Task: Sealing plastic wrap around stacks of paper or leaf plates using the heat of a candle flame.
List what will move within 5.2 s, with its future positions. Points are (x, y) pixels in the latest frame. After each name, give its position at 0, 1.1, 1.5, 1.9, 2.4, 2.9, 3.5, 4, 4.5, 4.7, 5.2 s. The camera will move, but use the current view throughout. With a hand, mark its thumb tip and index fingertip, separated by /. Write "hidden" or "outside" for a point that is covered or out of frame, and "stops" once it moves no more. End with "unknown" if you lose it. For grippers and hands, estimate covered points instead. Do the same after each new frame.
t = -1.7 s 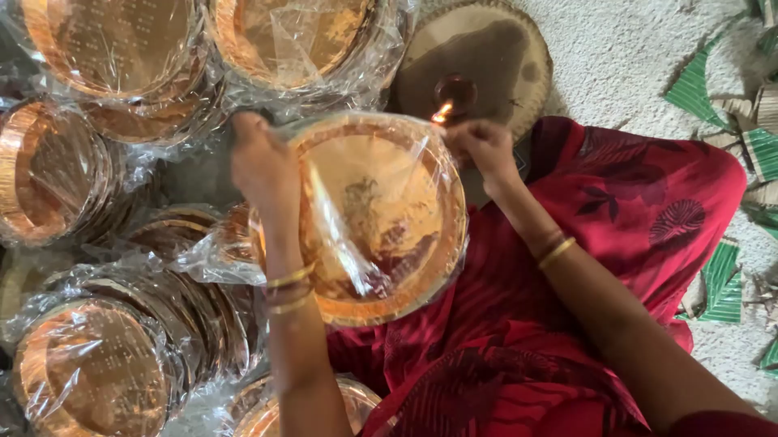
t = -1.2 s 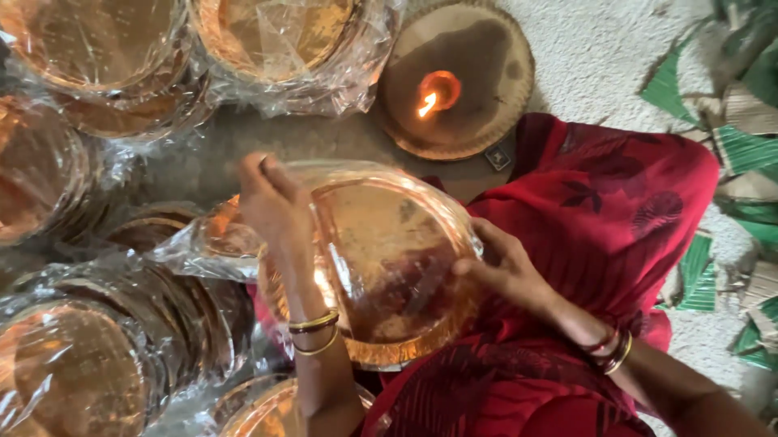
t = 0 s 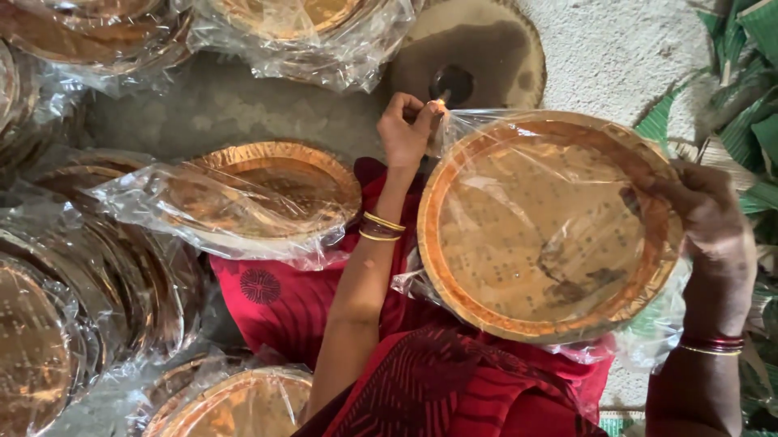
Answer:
plastic-wrapped gold plate pack: (550, 226) (335, 181) outside (14, 312) hidden hidden hidden hidden hidden hidden hidden
oil-stained paper plate: (468, 61) (468, 61) (468, 61) (468, 61) (463, 73) (464, 75) (475, 80) (481, 83) (479, 77) (484, 76) (487, 77)
small lit clay oil lamp: (452, 85) (452, 85) (452, 85) (452, 85) (453, 82) (459, 89) (475, 94) (480, 95) (472, 88) (473, 84) (480, 85)
left hand: (434, 102)/(422, 109) (164, 277)/(130, 242) outside (58, 307)/(21, 304) (386, 84)/(386, 99) (419, 100)/(393, 91) (431, 112)/(387, 110) (429, 99)/(404, 108) (418, 102)/(386, 101) (421, 96)/(395, 94) (426, 99)/(399, 95)

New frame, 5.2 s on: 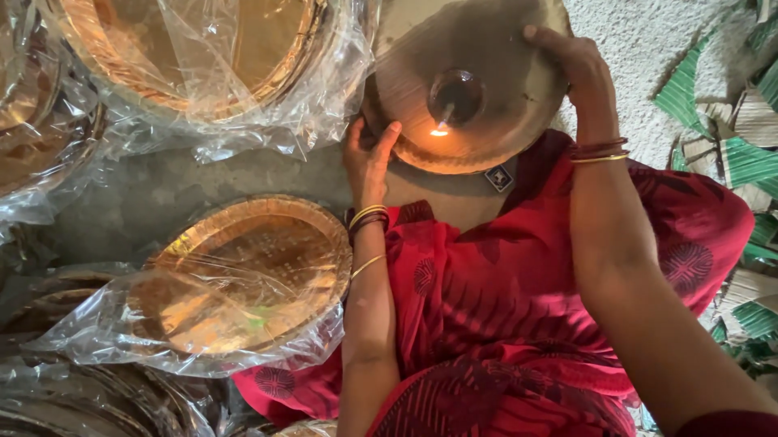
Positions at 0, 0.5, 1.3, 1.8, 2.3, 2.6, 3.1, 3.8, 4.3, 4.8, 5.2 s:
plastic-wrapped gold plate pack: (243, 278) (243, 278) (243, 278) (224, 217) (298, 224) (316, 140) (232, 183) (276, 258) (273, 232) (260, 233) (252, 247)
oil-stained paper plate: (466, 73) (506, 62) (539, 70) (549, 162) stops
small lit clay oil lamp: (456, 97) (516, 78) (538, 81) (532, 79) (526, 76) stops
left hand: (397, 125)/(369, 117) (442, 116)/(405, 103) (467, 138)/(438, 91) (243, 306)/(228, 265) (261, 322)/(218, 262) (133, 311)/outside (231, 406)/(112, 372) (212, 334)/(179, 311) (114, 237)/(145, 229) outside outside
right hand: (534, 38)/(547, 49) (591, 25)/(587, 31) (579, 50)/(604, 53) unknown

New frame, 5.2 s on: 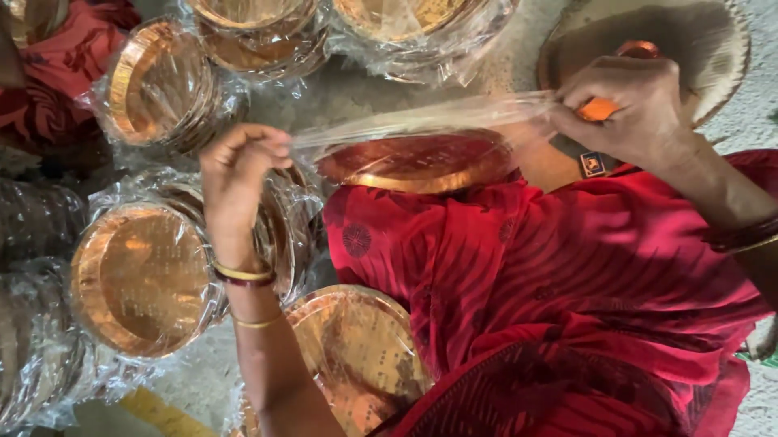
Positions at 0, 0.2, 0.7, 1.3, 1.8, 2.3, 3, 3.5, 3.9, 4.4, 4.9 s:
plastic-wrapped gold plate pack: (416, 153) (423, 154) (422, 144) (470, 248) (362, 144) (468, 172) (510, 179) (514, 175) (515, 175) (515, 191) (593, 203)
left hand: (272, 147)/(280, 139) (305, 154)/(300, 146) (241, 266)/(245, 262) (265, 19)/(251, 23) (203, 188)/(192, 194) (288, 211)/(281, 207) (429, 85)/(424, 87) (439, 86)/(435, 87) (443, 90)/(439, 92) (430, 96)/(422, 97) (521, 79)/(520, 80)
right hand: (547, 116)/(568, 112) (572, 86)/(569, 74) outside (441, 202)/(430, 196) (489, 173)/(477, 169) (599, 44)/(597, 36) (617, 95)/(618, 91) (621, 88)/(626, 90) (618, 86)/(626, 88) (603, 155)/(587, 153) (697, 218)/(698, 211)

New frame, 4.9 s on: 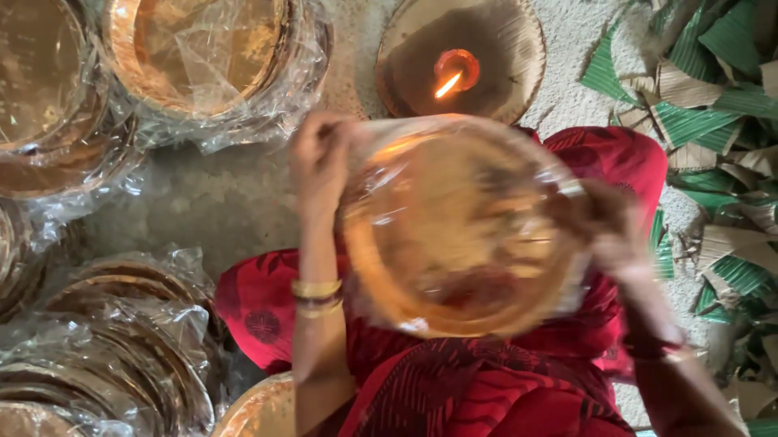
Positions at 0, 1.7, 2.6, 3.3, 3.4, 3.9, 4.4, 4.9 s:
plastic-wrapped gold plate pack: (464, 226) (242, 285) outside outside outside outside outside outside
plastic-wrapped gold plate pack: (198, 42) (198, 42) (198, 42) (198, 42) (198, 42) (198, 42) (198, 42) (162, 48)
left hand: (351, 126)/(351, 126) (218, 241)/(202, 220) outside outside outside outside (186, 156)/(156, 152) (197, 114)/(194, 106)

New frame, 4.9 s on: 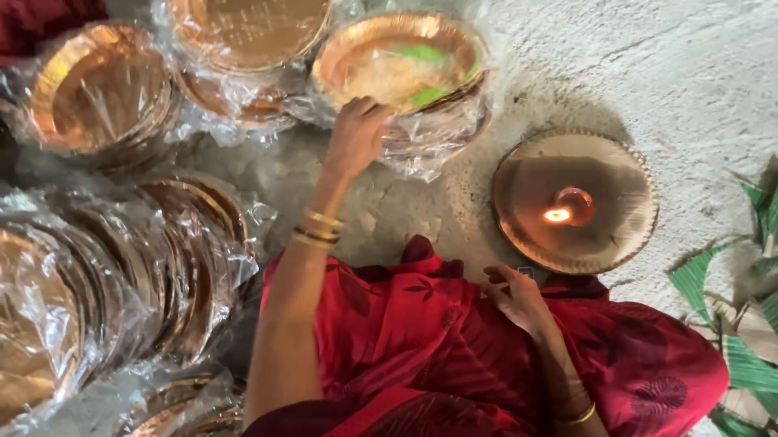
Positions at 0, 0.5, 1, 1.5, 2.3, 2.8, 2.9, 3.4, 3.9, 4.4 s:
plastic-wrapped gold plate pack: (399, 63) (397, 89) (412, 97) (439, 86) (482, 226) (465, 298) (481, 297) outside outside (502, 249)
left hand: (384, 124)/(388, 117) (402, 182)/(401, 146) (368, 186)/(378, 175) (351, 159)/(362, 132) (275, 185)/(278, 174) (238, 180)/(237, 161) (246, 191)/(239, 166) (256, 308)/(248, 297) outside (225, 257)/(212, 270)
right hand: (486, 284)/(489, 268) (495, 103)/(522, 75) (508, 80)/(518, 41) (538, 114)/(546, 76) (617, 96)/(599, 75) (560, 215)/(572, 187) (575, 200)/(589, 185) (682, 277)/(712, 265) (635, 271)/(659, 267) (429, 381)/(415, 376)

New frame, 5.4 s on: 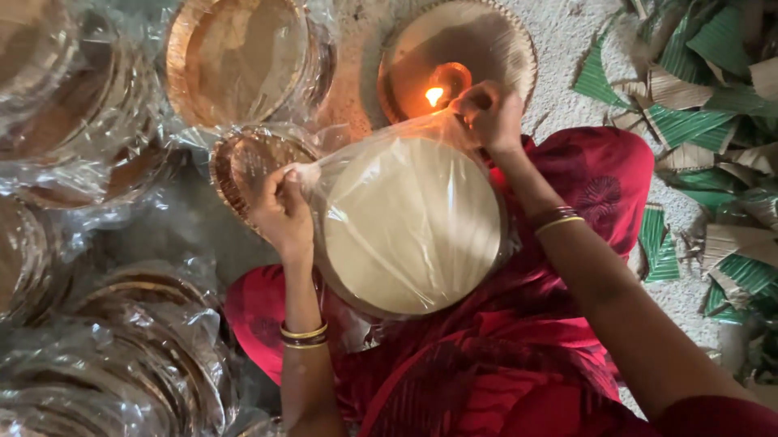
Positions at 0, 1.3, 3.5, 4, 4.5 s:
plastic-wrapped gold plate pack: (411, 226) (426, 233) outside outside outside
plastic-wrapped gold plate pack: (261, 176) (261, 176) (261, 176) (261, 176) (278, 218)
left hand: (294, 173)/(295, 167) (316, 179)/(317, 171) outside (211, 282)/(161, 276) (217, 226)/(180, 210)
right hand: (460, 104)/(465, 103) (497, 162)/(487, 159) (409, 191)/(389, 179) (407, 180)/(394, 175) (321, 189)/(319, 171)

